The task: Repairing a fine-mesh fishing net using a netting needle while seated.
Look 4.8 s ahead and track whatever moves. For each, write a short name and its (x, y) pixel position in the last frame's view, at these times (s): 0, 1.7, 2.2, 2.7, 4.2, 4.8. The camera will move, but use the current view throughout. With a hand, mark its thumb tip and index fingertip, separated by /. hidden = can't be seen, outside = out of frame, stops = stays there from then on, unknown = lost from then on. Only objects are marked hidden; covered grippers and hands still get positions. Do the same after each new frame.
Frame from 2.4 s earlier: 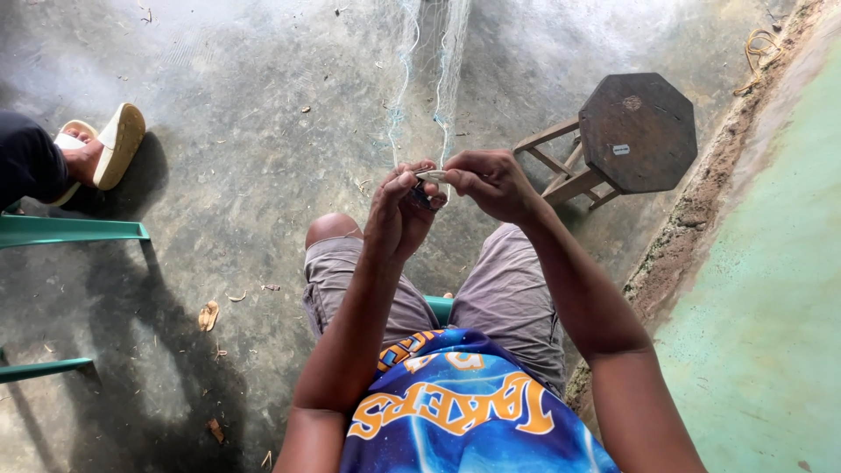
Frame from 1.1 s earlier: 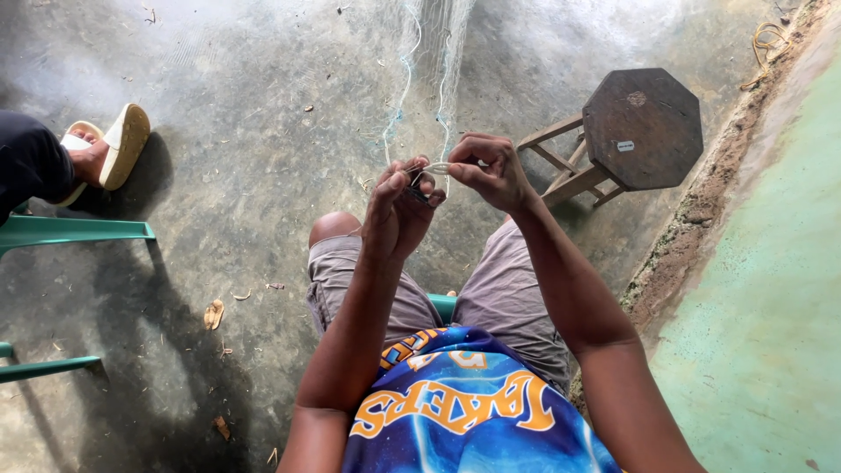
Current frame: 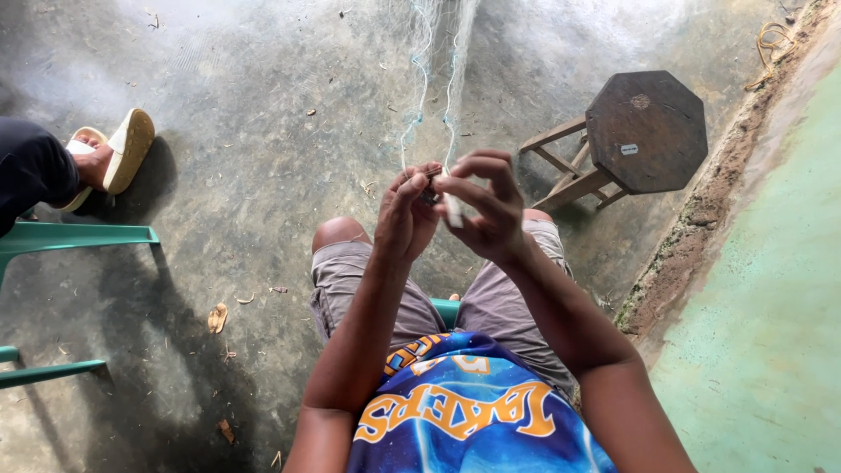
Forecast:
white netting needle: (451, 204) hidden (576, 100) (523, 186) (600, 150) (438, 138)
fine-mesh fishing net with pale blue cord: (436, 85) (421, 83) (425, 81) (454, 79) (427, 61) (376, 81)
left hand: (420, 179)/(424, 177) (434, 176)/(413, 175) (435, 180)/(420, 173) (431, 171)/(432, 169) (410, 148)/(410, 153) (365, 179)/(360, 178)

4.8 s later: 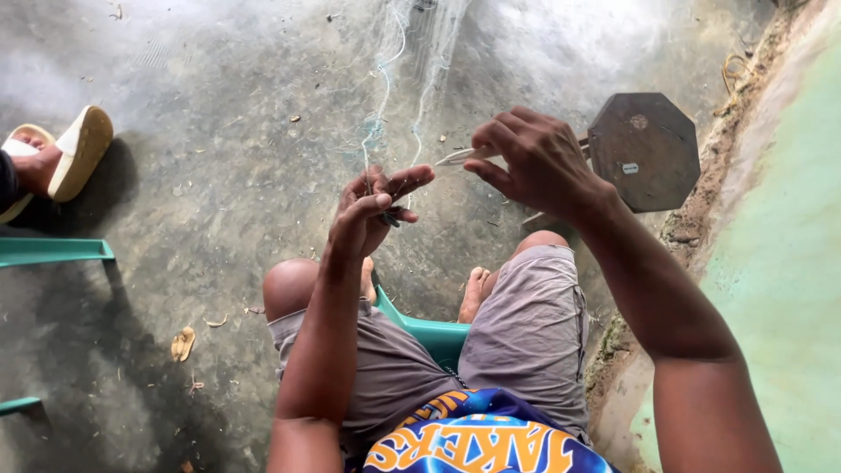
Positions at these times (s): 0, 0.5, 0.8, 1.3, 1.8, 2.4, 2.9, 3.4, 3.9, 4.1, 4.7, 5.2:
white netting needle: (470, 155) (433, 165) (427, 176) (422, 204) (433, 227) (448, 261) (444, 206) (440, 210) (473, 202) (477, 191) (538, 176) (578, 192)
fine-mesh fishing net with pale blue cord: (405, 89) (382, 99) (387, 90) (405, 79) (416, 76) (440, 99) (440, 105) (434, 103) (438, 92) (434, 93) (417, 97) (412, 116)
left hand: (388, 198)/(379, 196) (386, 207)/(377, 202) (392, 208)/(380, 197) (402, 210)/(395, 196) (419, 201)/(416, 193) (417, 196)/(406, 194) (432, 199)/(409, 195) (430, 198)/(409, 195) (435, 201)/(412, 198) (434, 199)/(412, 196) (410, 192)/(398, 190) (412, 199)/(400, 192)
right hand: (471, 166)/(476, 146) (434, 177)/(441, 157) (431, 187)/(434, 169) (428, 196)/(422, 190) (424, 241)/(420, 236) (454, 232)/(434, 232) (451, 208)/(438, 221) (448, 206)/(442, 223) (468, 209)/(474, 185) (473, 203)/(477, 183) (536, 183)/(525, 163) (582, 199)/(565, 178)

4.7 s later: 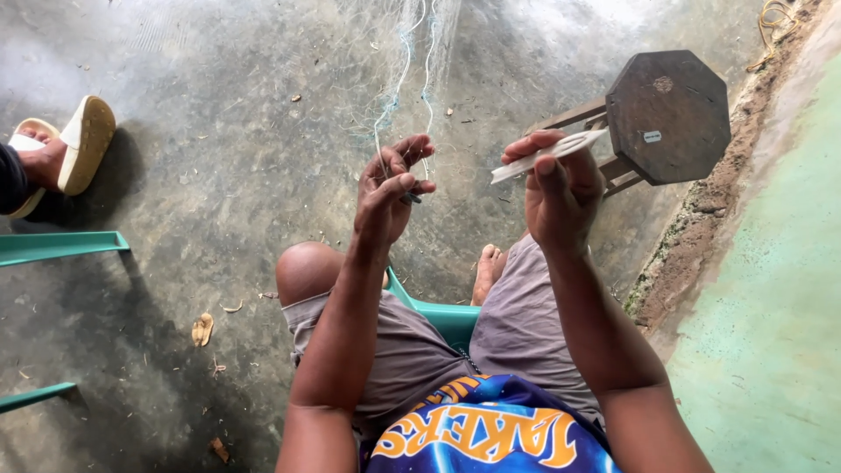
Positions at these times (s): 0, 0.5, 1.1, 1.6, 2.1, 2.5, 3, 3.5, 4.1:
white netting needle: (549, 155) (594, 171) (633, 191) (575, 293) (442, 336) (485, 304) (596, 246) (621, 226) (583, 169)
fine-mesh fishing net with pale blue cord: (415, 72) (410, 94) (398, 103) (384, 109) (391, 116) (390, 109) (374, 108) (376, 103) (391, 79)
left hand: (412, 177)/(400, 175) (415, 184)/(402, 176) (420, 189)/(395, 182) (423, 188)/(396, 183) (401, 200)/(393, 193) (413, 192)/(390, 187) (410, 183)/(383, 180) (420, 179)/(395, 181) (400, 177)/(369, 184)
right hand: (548, 163)/(536, 141) (599, 179)/(580, 155) (630, 201)/(619, 180) (560, 310)/(550, 282) (440, 338)/(434, 324) (472, 322)/(462, 310) (602, 266)/(579, 241) (616, 241)/(593, 231) (593, 183)/(550, 172)

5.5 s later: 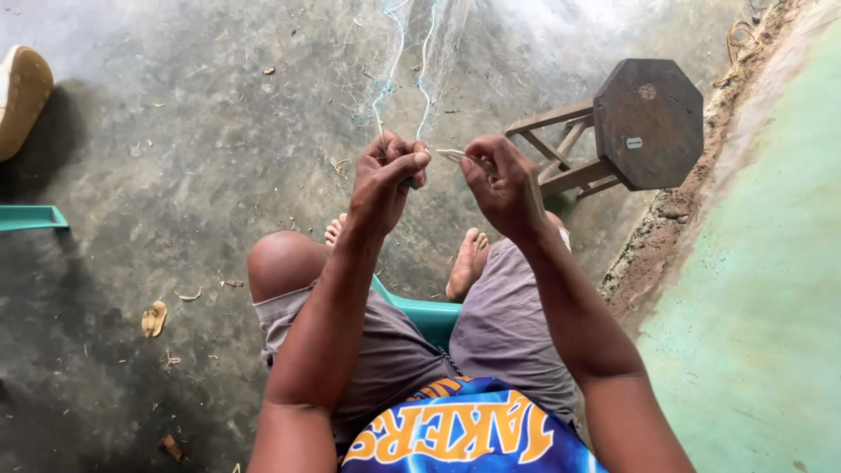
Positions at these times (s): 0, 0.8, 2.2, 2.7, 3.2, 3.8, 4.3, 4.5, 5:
white netting needle: (457, 155) (447, 158) (562, 163) (461, 160) (449, 159) (429, 158) (502, 185) (497, 200) (446, 244)
fine-mesh fishing net with pale blue cord: (410, 71) (408, 56) (405, 63) (422, 71) (414, 69) (406, 58) (395, 54) (379, 64) (400, 62)
right hand: (462, 161)/(465, 153) (447, 158)/(448, 154) (575, 170)/(565, 160) (462, 171)/(455, 165) (453, 162)/(447, 157) (441, 152)/(447, 141) (513, 184)/(493, 173) (530, 182)/(506, 182) (430, 253)/(420, 248)

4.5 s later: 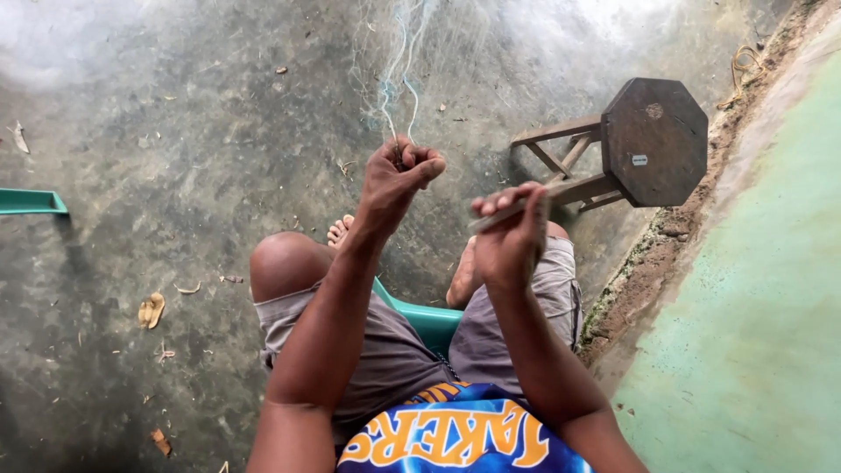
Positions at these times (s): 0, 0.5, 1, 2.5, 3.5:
white netting needle: (513, 210) (457, 251) (469, 265) (676, 264) (710, 208)
fine-mesh fishing net with pale blue cord: (401, 70) (420, 69) (445, 63) (572, 110) (730, 111)
left hand: (445, 163)/(413, 162) (441, 172)/(405, 168) (431, 160)/(395, 165) (522, 196)/(492, 216) (674, 208)/(646, 229)
right hand: (543, 194)/(519, 193) (438, 259)/(428, 253) (429, 271)/(420, 266) (604, 234)/(583, 223) (608, 179)/(644, 154)

